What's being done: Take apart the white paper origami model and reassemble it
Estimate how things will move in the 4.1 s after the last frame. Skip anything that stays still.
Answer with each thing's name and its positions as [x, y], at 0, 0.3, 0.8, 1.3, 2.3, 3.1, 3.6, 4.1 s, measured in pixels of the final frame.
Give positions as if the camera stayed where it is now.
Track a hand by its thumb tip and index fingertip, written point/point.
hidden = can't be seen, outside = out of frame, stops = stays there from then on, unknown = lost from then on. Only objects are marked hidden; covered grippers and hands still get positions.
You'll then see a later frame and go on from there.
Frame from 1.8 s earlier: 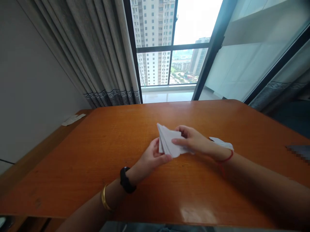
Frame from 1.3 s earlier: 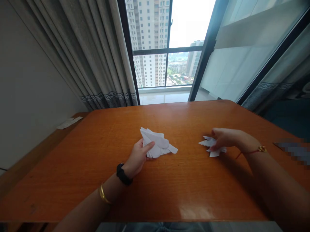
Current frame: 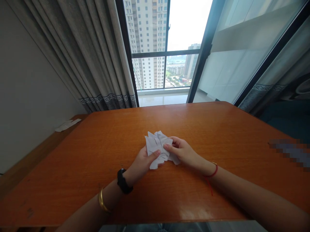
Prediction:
bunch of white folded paper pieces: [159, 148] [158, 144] [148, 140] [160, 151] [163, 146] [134, 136] [125, 128] [117, 124]
left hand: [162, 150]/[162, 142] [157, 145]/[157, 138] [151, 140]/[149, 134] [160, 147]/[162, 141] [158, 148]/[154, 138] [134, 131]/[126, 124] [131, 125]/[123, 120] [120, 127]/[118, 121]
right hand: [164, 145]/[163, 145] [168, 141]/[166, 140] [177, 131]/[178, 132] [164, 144]/[166, 142] [168, 140]/[170, 136] [145, 124]/[147, 119] [177, 139]/[178, 128] [189, 143]/[189, 129]

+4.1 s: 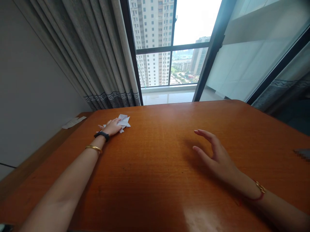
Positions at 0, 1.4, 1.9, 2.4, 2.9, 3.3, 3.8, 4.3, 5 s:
bunch of white folded paper pieces: [120, 122] [115, 125] [114, 124] [117, 125] [120, 123] stops
left hand: [123, 126]/[121, 120] [116, 113]/[109, 108] [108, 111]/[107, 110] [121, 131]/[118, 120] [126, 117]/[122, 111] unknown
right hand: [197, 147]/[198, 131] [194, 154]/[191, 141] [192, 155]/[189, 143] [191, 156]/[187, 144] [192, 156]/[187, 145] [191, 158]/[186, 147] [191, 156]/[186, 147] [191, 156]/[186, 148] [189, 159]/[183, 151]

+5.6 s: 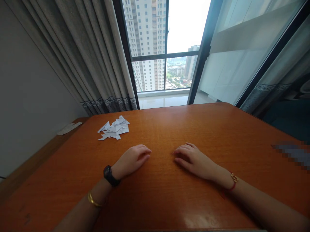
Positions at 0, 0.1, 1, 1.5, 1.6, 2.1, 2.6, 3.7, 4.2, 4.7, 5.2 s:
left hand: [149, 155]/[153, 153] [148, 154]/[150, 155] [151, 159]/[152, 161] stops
right hand: [177, 159]/[173, 156] [178, 157]/[175, 155] [180, 152]/[176, 152] [180, 152]/[176, 154] [180, 153]/[177, 155] [179, 153]/[177, 156] [179, 154]/[177, 157] stops

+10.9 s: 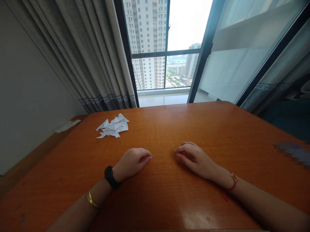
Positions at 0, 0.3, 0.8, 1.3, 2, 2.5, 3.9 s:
bunch of white folded paper pieces: [113, 126] [113, 126] [113, 126] [130, 133] [155, 144] [158, 144] [155, 133]
left hand: [151, 157]/[152, 159] [150, 156]/[152, 158] [148, 149]/[149, 150] unknown
right hand: [179, 155]/[176, 154] [179, 156]/[176, 154] [178, 156]/[176, 156] [177, 157]/[175, 158] [177, 158]/[174, 157] [174, 167]/[167, 158] [164, 134]/[164, 124]

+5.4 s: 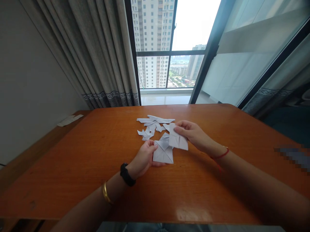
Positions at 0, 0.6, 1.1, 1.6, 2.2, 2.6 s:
square folded white paper piece: [163, 153] [169, 156] [171, 157] [167, 156] [168, 161] [167, 160]
square folded white paper piece: [178, 137] [172, 154] [172, 155] [168, 155] hidden hidden
folded white paper piece with markings: [165, 139] [165, 139] [165, 139] [165, 139] [169, 140] [173, 145]
left hand: [160, 146]/[157, 145] [172, 153]/[170, 147] [171, 153]/[173, 146] [169, 151]/[167, 147] [169, 156]/[169, 155] [169, 156]/[169, 154]
right hand: [173, 127]/[174, 129] [168, 144]/[170, 146] [167, 145]/[170, 148] [170, 147]/[175, 151] [171, 148]/[171, 142] [173, 148]/[178, 143]

